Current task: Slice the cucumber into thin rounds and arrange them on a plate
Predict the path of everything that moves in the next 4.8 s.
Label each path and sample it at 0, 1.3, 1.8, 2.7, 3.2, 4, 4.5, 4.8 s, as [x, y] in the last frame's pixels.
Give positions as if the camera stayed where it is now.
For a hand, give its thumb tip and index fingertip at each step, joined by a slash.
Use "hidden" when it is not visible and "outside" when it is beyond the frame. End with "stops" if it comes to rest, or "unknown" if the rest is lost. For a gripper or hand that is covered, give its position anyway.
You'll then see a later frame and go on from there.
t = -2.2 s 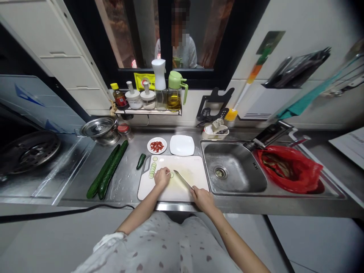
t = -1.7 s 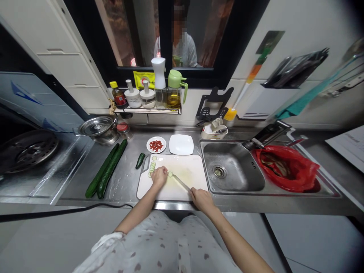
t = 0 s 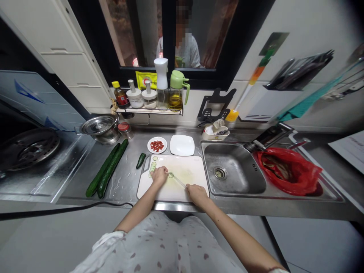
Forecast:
kitchen knife with black handle: [183, 185] [183, 185] [186, 188] [183, 185] [184, 184] [192, 182] stops
thin cucumber slice: [171, 175] [170, 175] [171, 175] [171, 175] [171, 175] [171, 176] [156, 178] [151, 177]
left hand: [167, 173]/[167, 172] [167, 173]/[167, 172] [167, 173]/[167, 172] [168, 172]/[167, 172] [170, 174]/[170, 173] [169, 175]/[169, 175] [154, 177]/[154, 175] [149, 177]/[149, 175]
right hand: [187, 188]/[188, 190] [188, 188]/[188, 190] [193, 193]/[192, 194] [188, 188]/[188, 190] [192, 189]/[190, 189] [195, 186]/[197, 189] stops

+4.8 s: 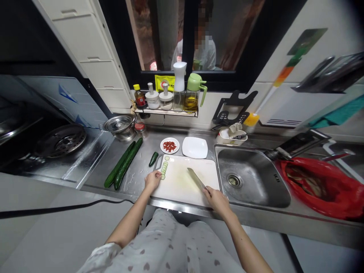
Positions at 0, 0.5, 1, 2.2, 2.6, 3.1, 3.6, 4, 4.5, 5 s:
kitchen knife with black handle: [201, 184] [201, 185] [202, 183] [204, 185] [202, 189] [201, 193] [201, 192] [200, 192] [198, 190] [197, 188]
thin cucumber slice: [167, 159] [167, 159] [167, 159] [184, 177] stops
left hand: [160, 176]/[161, 174] [159, 176]/[160, 173] [165, 162]/[165, 159] [183, 176]/[183, 175] stops
right hand: [204, 189]/[205, 192] [205, 190]/[206, 193] [206, 190]/[207, 193] [208, 191]/[209, 194] [208, 194]/[208, 195] [207, 198]/[208, 200] [206, 197]/[208, 199] [206, 197]/[206, 199] [204, 194]/[203, 195] [202, 193]/[202, 194]

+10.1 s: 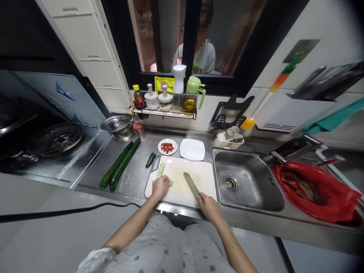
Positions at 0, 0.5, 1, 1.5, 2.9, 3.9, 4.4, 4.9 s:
kitchen knife with black handle: [195, 190] [194, 187] [208, 183] [214, 186] [214, 182] stops
white square plate: [192, 149] [192, 149] [192, 149] [192, 149] [192, 149] [194, 150] [195, 156] [187, 172]
thin cucumber slice: [171, 183] [159, 181] stops
left hand: [170, 182]/[169, 182] [157, 180]/[157, 179] [155, 181]/[156, 180] [156, 180]/[156, 179] [182, 156]/[179, 152] [182, 154]/[182, 154] [180, 159]/[181, 160] [172, 179]/[172, 175]
right hand: [198, 195]/[199, 199] [198, 194]/[199, 197] [208, 187]/[209, 190] [211, 187]/[216, 182] [208, 163]/[211, 160] [207, 156]/[205, 157] [208, 162]/[206, 161] [202, 182]/[201, 178]

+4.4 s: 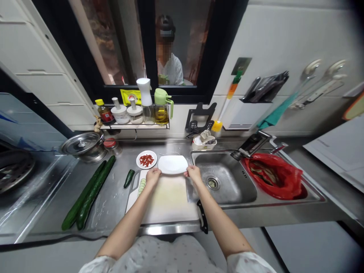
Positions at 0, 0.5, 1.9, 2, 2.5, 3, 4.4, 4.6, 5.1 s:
white square plate: [173, 165] [168, 184] [166, 188] stops
thin cucumber slice: [140, 193] [140, 193] [140, 193] [140, 193] [140, 193] [139, 201] [162, 183] stops
left hand: [159, 171]/[160, 172] [153, 194]/[153, 190] [152, 202]/[152, 197] [152, 202]/[151, 197] [148, 202]/[146, 198] [136, 202]/[133, 202] [158, 180]/[158, 181] [160, 182]/[159, 180] [161, 184]/[158, 177]
right hand: [187, 168]/[185, 167] [184, 190]/[183, 185] [183, 198]/[182, 192] [183, 198]/[182, 192] [184, 195]/[185, 189] [187, 193]/[187, 188] [165, 183]/[162, 183] [165, 185]/[160, 183] [165, 187]/[161, 185]

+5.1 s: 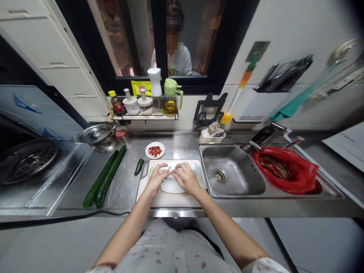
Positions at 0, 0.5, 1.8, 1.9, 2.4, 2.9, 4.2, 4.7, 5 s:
left hand: [171, 171]/[168, 165] [172, 171]/[168, 163] [171, 167]/[172, 163] [171, 167]/[172, 162] [173, 166]/[175, 164] [173, 166]/[174, 164] [172, 164]/[174, 162] [154, 174]/[154, 171] [144, 183]/[142, 182]
right hand: [174, 174]/[171, 172] [174, 172]/[174, 175] [176, 168]/[176, 168] [176, 167]/[176, 168] [177, 171]/[176, 170] [176, 171]/[175, 168] [176, 170]/[175, 167] [183, 174]/[182, 171] [189, 178]/[187, 175]

